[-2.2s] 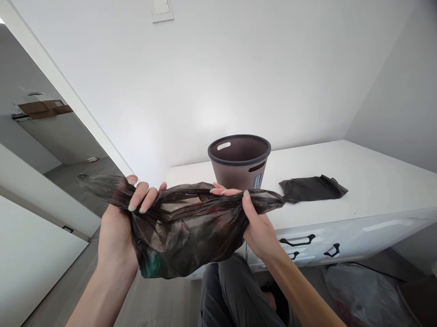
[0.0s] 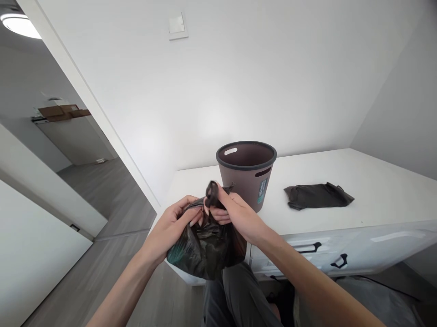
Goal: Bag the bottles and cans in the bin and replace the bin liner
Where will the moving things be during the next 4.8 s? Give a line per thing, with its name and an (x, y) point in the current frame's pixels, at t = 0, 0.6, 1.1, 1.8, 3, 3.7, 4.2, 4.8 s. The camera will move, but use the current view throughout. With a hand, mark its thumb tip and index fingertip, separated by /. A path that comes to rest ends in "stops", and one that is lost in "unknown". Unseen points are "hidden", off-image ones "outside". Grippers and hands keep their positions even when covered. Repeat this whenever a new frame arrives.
filled black trash bag: (206, 241) (211, 239) (211, 240) (210, 238) (202, 242) (293, 282) (297, 181) (298, 155)
left hand: (203, 204)/(203, 215) (203, 203)/(202, 208) (213, 189)/(213, 209) (208, 187)/(210, 188) (202, 185)/(205, 192) (194, 187)/(210, 188) (212, 196)/(214, 203) (213, 196)/(214, 204)
right hand: (212, 183)/(219, 211) (221, 206)/(216, 203) (231, 199)/(217, 204) (228, 204)/(213, 208) (215, 228)/(206, 214) (289, 236)/(293, 253) unknown

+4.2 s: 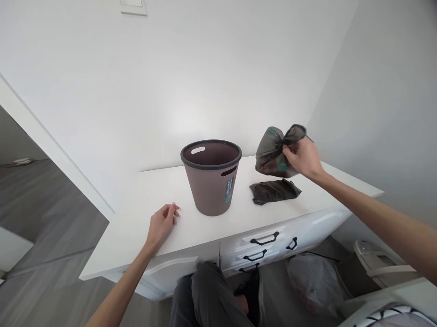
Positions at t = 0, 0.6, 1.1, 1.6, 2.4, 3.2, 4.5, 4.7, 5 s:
filled black trash bag: (255, 187) (261, 159) (261, 161) (258, 163) stops
new black bin liner: (274, 191) (274, 191) (274, 191) (280, 188) (277, 185) (275, 190) (265, 201) (273, 208) (278, 233)
left hand: (176, 204)/(179, 211) (178, 203)/(179, 212) (176, 204)/(178, 212) (176, 204)/(178, 212) (176, 204)/(178, 212) (178, 205)/(180, 213) (180, 208)/(181, 217) (181, 212)/(182, 221) (193, 239)/(194, 249)

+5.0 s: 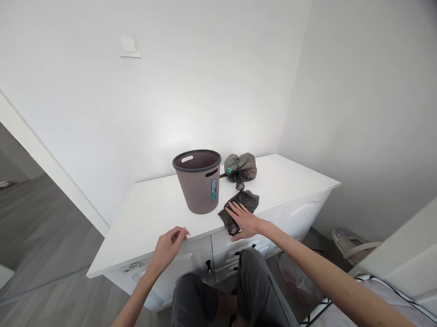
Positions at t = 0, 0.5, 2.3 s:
new black bin liner: (239, 208) (215, 226) (198, 232)
left hand: (187, 228)/(188, 238) (196, 242)/(193, 228) (159, 193)/(167, 195)
right hand: (230, 240)/(225, 208) (217, 223)/(211, 224) (259, 293)/(257, 275)

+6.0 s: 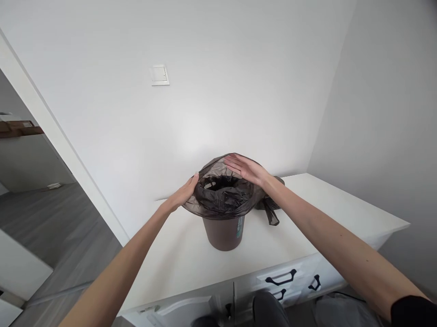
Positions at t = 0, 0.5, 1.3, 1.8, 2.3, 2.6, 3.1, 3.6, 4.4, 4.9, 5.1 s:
new black bin liner: (223, 189) (222, 202) (221, 205) (277, 205) (321, 200) (307, 196) (303, 190) stops
mauve plastic waste bin: (224, 218) (224, 218) (224, 215) (279, 223) (322, 213) (308, 206) (302, 198) stops
right hand: (230, 158)/(222, 160) (241, 211)/(235, 197) (237, 217)/(232, 205) (310, 223)/(311, 207) (343, 213)/(349, 202) (323, 203)/(331, 194) (318, 218)/(318, 207) (275, 213)/(272, 208) (266, 222)/(263, 222) (268, 232)/(267, 233) (269, 240)/(268, 242)

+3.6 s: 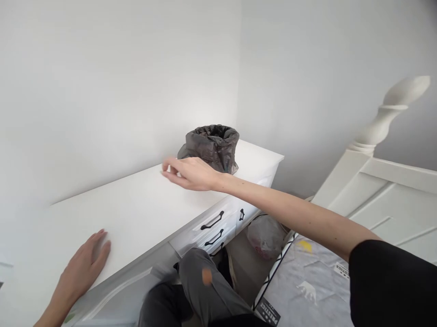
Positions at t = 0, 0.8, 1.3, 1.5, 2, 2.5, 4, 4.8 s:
filled black trash bag: (182, 152) (182, 152) (182, 152) (182, 152) (182, 152) (182, 152) (146, 205) (156, 210)
right hand: (169, 175)/(170, 172) (160, 186)/(161, 187) (177, 197)/(177, 198) (183, 204)/(185, 207) (192, 194)/(184, 191) (191, 193)/(182, 187) (164, 232)/(159, 227) (186, 258)/(184, 255)

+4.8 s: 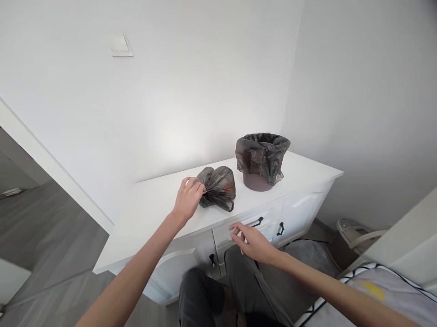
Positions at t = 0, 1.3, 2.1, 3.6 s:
filled black trash bag: (216, 188) (207, 193) (204, 197) (198, 196)
left hand: (204, 189)/(206, 194) (208, 219)/(211, 217) (179, 203)/(184, 202) (194, 217)/(189, 200)
right hand: (232, 234)/(229, 233) (230, 209)/(225, 200) (229, 192)/(228, 196) (228, 191)/(231, 189)

